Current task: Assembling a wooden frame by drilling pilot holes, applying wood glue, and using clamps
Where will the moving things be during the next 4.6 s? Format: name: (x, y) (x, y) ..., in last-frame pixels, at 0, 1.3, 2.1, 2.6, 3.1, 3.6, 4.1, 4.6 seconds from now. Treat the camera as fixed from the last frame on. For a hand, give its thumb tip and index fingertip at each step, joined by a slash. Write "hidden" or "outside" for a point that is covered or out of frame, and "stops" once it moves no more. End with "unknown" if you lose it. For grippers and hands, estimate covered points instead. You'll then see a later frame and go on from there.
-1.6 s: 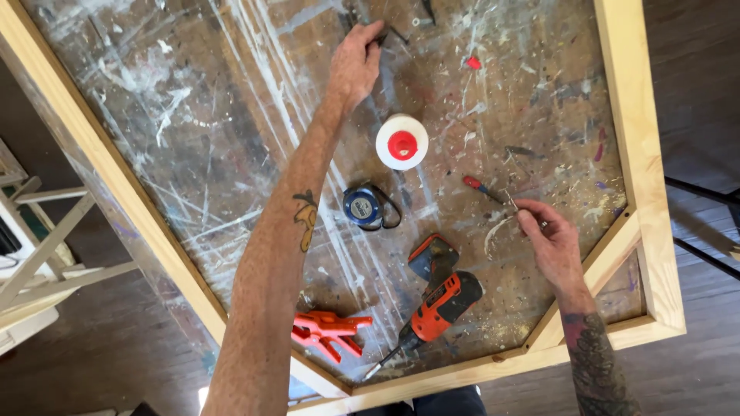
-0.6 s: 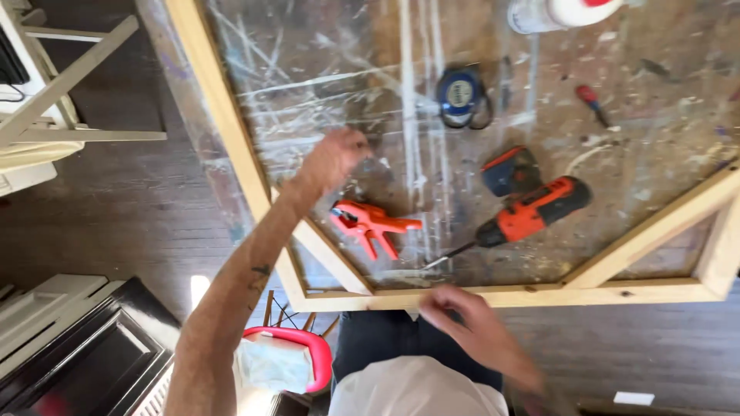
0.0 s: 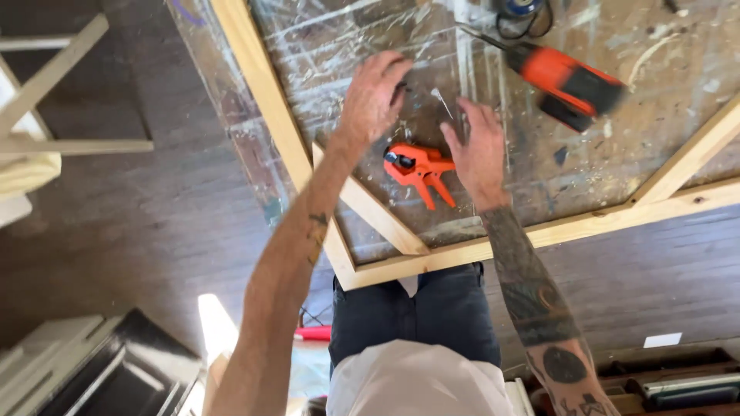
orange and black cordless drill: (564, 83) (581, 191) (585, 176) (505, 304) outside outside outside outside
thin silver twist drill bit: (445, 107) hidden hidden hidden hidden outside hidden hidden
long black and silver screwdriver bit: (481, 37) (514, 120) (545, 68) stops
left hand: (405, 80)/(408, 64) (594, 125)/(532, 117) (562, 115)/(541, 110) (433, 300)/(465, 265) (441, 408)/(434, 356) outside outside outside
right hand: (451, 121)/(457, 108) (591, 171)/(588, 159) (602, 192)/(602, 168) (579, 141)/(587, 123) (503, 67)/(512, 63) outside outside outside

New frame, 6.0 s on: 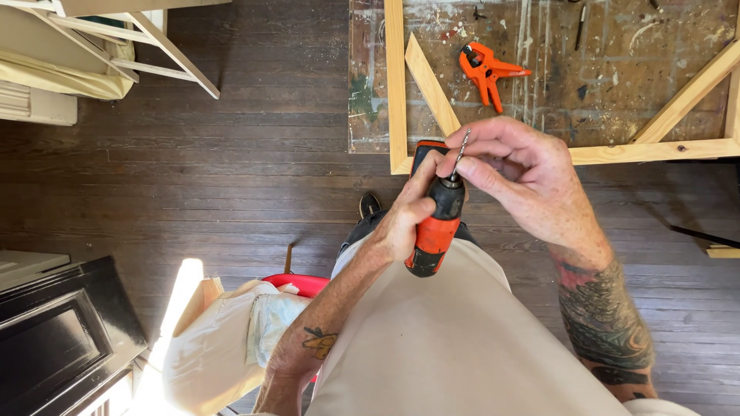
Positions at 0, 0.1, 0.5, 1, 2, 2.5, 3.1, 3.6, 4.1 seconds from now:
orange and black cordless drill: (436, 223) (437, 225) (433, 224) (469, 204) (649, 43) (627, 50) stops
white glue bottle with red nozzle: hidden hidden hidden hidden outside outside (640, 198) (731, 357) (647, 335)
short mitered wooden brace: (431, 87) (431, 87) (431, 87) (431, 87) (431, 87) (431, 87) (437, 97) (485, 128) (491, 156)
thin silver twist drill bit: (460, 154) (463, 158) (455, 149) outside outside outside hidden hidden hidden
left hand: (434, 206)/(448, 187) (433, 197)/(461, 171) (436, 196)/(446, 182) (485, 141)/(472, 163) outside outside (438, 107)/(443, 104) (455, 159)/(457, 128) (453, 194)/(463, 168)
right hand: (462, 163)/(450, 147) (464, 164)/(452, 147) (489, 180)/(463, 141) (490, 216)/(485, 179) (617, 39)/(630, 37) (631, 81)/(588, 79) (677, 203)/(626, 180) (726, 355)/(728, 325) (644, 319)/(684, 331)

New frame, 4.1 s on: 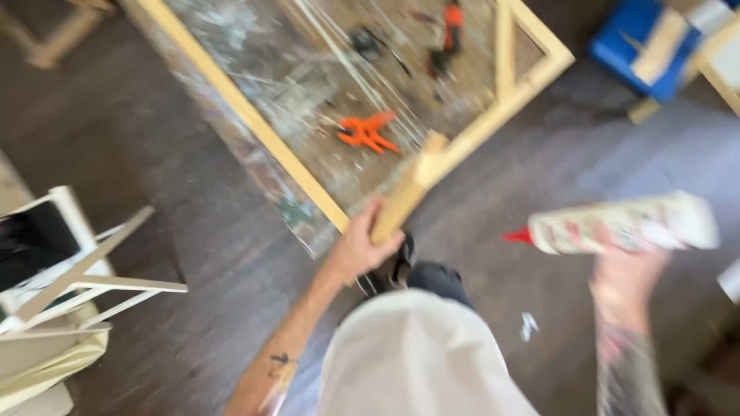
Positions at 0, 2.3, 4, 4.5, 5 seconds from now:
white glue bottle with red nozzle: (619, 228) (668, 158) hidden (359, 23) (339, 45)
short mitered wooden brace: (407, 193) (416, 202) (324, 113) (284, 133) (293, 130)
left hand: (405, 237)/(398, 212) (411, 229)/(418, 194) (308, 70)/(326, 78) (294, 133)/(288, 131) (298, 134)/(295, 131)
right hand: (606, 218)/(636, 206) (689, 147)/(699, 135) unknown

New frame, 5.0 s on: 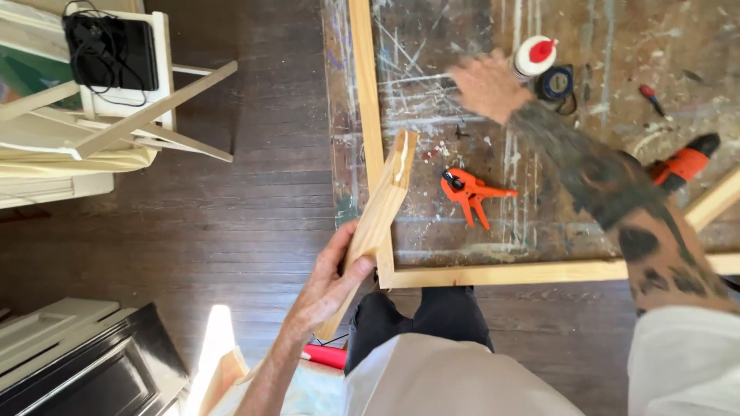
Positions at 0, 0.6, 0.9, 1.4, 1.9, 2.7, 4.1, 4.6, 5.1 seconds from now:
short mitered wooden brace: (370, 231) (338, 377) outside outside outside outside outside outside (307, 366)
left hand: (369, 259)/(371, 231) (318, 414)/(341, 369) outside outside outside outside outside outside (286, 325)/(293, 315)
right hand: (450, 99)/(453, 75) outside outside outside outside outside outside outside outside

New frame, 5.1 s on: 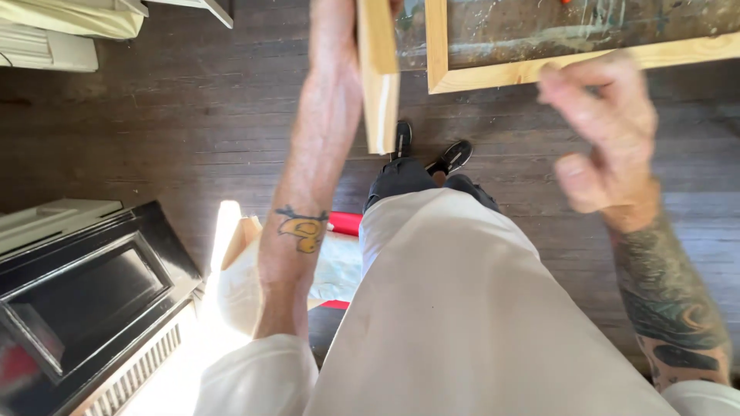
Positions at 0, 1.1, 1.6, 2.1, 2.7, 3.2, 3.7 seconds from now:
short mitered wooden brace: (378, 64) (502, 12) (517, 20) (527, 33) (526, 31) (528, 24) (533, 23)
right hand: (565, 166)/(546, 76) (582, 245)/(516, 174) (588, 157)/(539, 110) (610, 138)/(561, 99) (593, 216)/(544, 160) (569, 286)/(525, 230) (583, 293)/(523, 234)

